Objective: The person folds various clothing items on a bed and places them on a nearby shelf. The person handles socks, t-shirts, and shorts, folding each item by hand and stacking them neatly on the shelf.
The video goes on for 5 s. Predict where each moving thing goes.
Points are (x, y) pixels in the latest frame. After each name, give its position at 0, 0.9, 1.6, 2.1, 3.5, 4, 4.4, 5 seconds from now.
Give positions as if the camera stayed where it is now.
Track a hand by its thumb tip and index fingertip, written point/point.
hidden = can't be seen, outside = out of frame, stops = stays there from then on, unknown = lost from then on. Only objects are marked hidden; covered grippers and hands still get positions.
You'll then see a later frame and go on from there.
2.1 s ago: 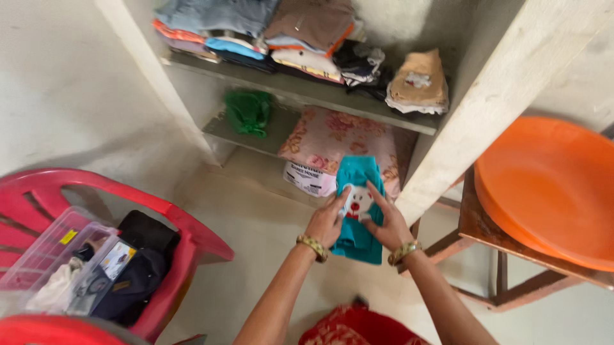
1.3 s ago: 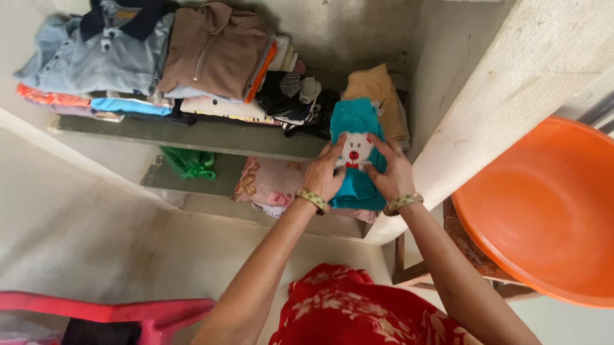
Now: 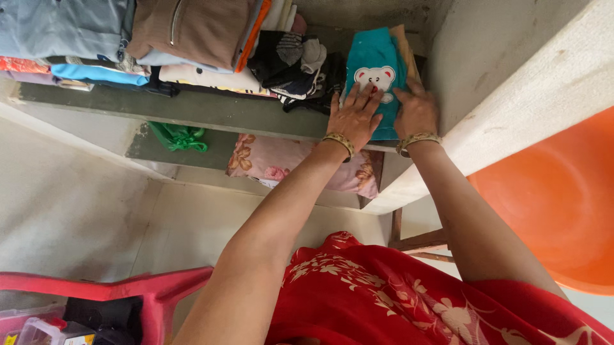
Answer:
teal garment with bear patch: (375, 80) (378, 62) outside stops
left hand: (382, 115)/(382, 89) (345, 120)/(365, 78) (317, 149)/(312, 116) (225, 294)/(191, 273) unknown
right hand: (405, 108)/(395, 90) (373, 120)/(383, 80) (325, 161)/(323, 115) (237, 292)/(201, 265) unknown

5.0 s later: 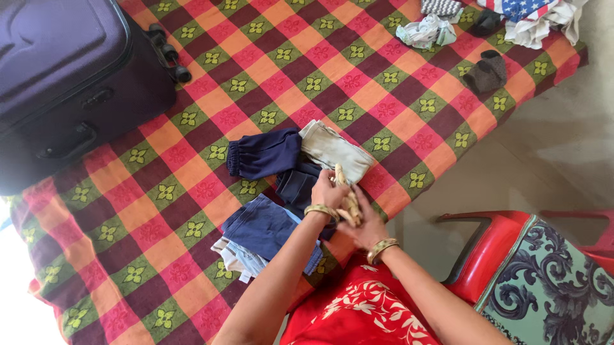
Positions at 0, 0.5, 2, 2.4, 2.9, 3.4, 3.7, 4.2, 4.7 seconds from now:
yellow Moschino t-shirt: (346, 199) (395, 213) outside outside outside outside outside outside outside
left hand: (348, 186)/(337, 175) (386, 205)/(390, 189) outside outside outside outside outside outside outside
right hand: (342, 226)/(354, 185) (414, 209)/(413, 195) outside outside outside outside outside outside outside

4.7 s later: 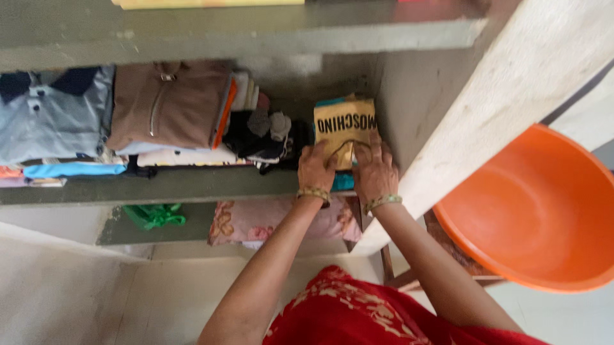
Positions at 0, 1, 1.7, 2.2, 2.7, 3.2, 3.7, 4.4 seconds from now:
yellow Moschino t-shirt: (344, 131) (341, 133) (349, 154) stops
left hand: (333, 158)/(325, 140) (346, 176)/(349, 148) (287, 261)/(271, 235) outside unknown
right hand: (356, 168)/(357, 143) (351, 180)/(356, 148) (296, 263)/(279, 229) outside unknown

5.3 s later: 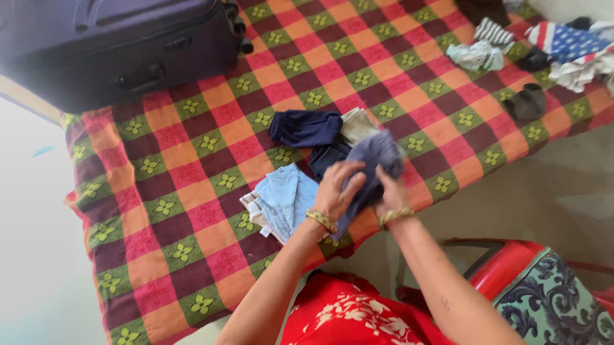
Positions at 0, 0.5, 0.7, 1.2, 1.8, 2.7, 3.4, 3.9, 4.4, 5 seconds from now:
slate blue folded shorts: (369, 172) (360, 140) (360, 140) (360, 140) (360, 140) hidden hidden hidden hidden hidden
light blue denim shorts: (286, 199) (302, 189) (299, 191) (346, 183) (441, 234) outside outside outside hidden hidden
left hand: (361, 178)/(362, 167) (317, 235)/(328, 200) (324, 223)/(321, 208) (343, 166)/(341, 157) (426, 236)/(427, 195) outside outside outside unknown
right hand: (380, 168)/(371, 161) (344, 215)/(350, 208) (340, 215)/(343, 212) (349, 197)/(351, 179) (466, 242)/(477, 229) outside outside outside unknown

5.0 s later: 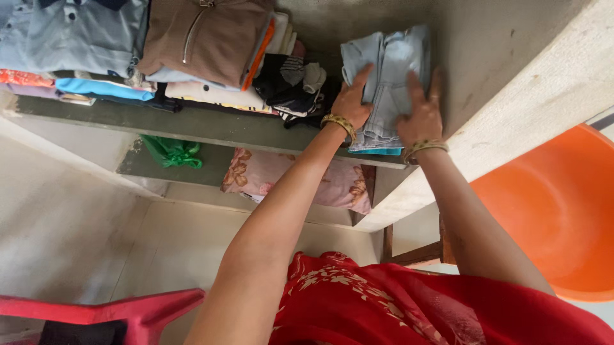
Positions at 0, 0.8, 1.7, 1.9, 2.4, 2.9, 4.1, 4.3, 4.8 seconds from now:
light blue denim shorts: (386, 88) (388, 74) (378, 78) (372, 82) stops
left hand: (370, 104)/(372, 60) (366, 133)/(370, 105) (361, 148)/(365, 117) (354, 141)/(355, 108) (283, 207)/(265, 181) outside unknown
right hand: (409, 120)/(412, 75) (396, 111)/(401, 111) (378, 141)/(384, 103) (364, 153)/(367, 109) (293, 209)/(274, 176) outside unknown

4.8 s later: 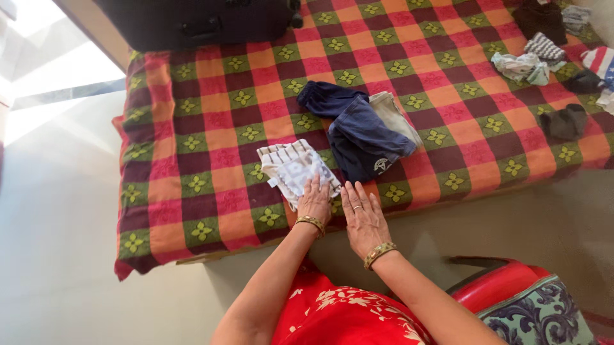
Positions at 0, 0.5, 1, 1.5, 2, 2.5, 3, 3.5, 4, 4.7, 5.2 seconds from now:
small white patterned cloth: (303, 174) (296, 175) (306, 113) (306, 113) (306, 113) (306, 113) (306, 113) hidden hidden hidden hidden
cream striped garment: (291, 165) (291, 165) (291, 165) (314, 194) (345, 158) (414, 205) (510, 317) outside outside outside outside
left hand: (327, 202)/(327, 181) (314, 187)/(315, 176) (301, 151)/(292, 140) (305, 176)/(321, 168) (323, 134)/(329, 125) (387, 185)/(407, 153) (483, 290)/(531, 306) outside outside outside unknown
right hand: (354, 220)/(344, 187) (333, 198)/(328, 168) (327, 193)/(326, 168) (322, 193)/(333, 156) (360, 159)/(365, 153) (433, 224)/(446, 205) outside outside outside outside unknown

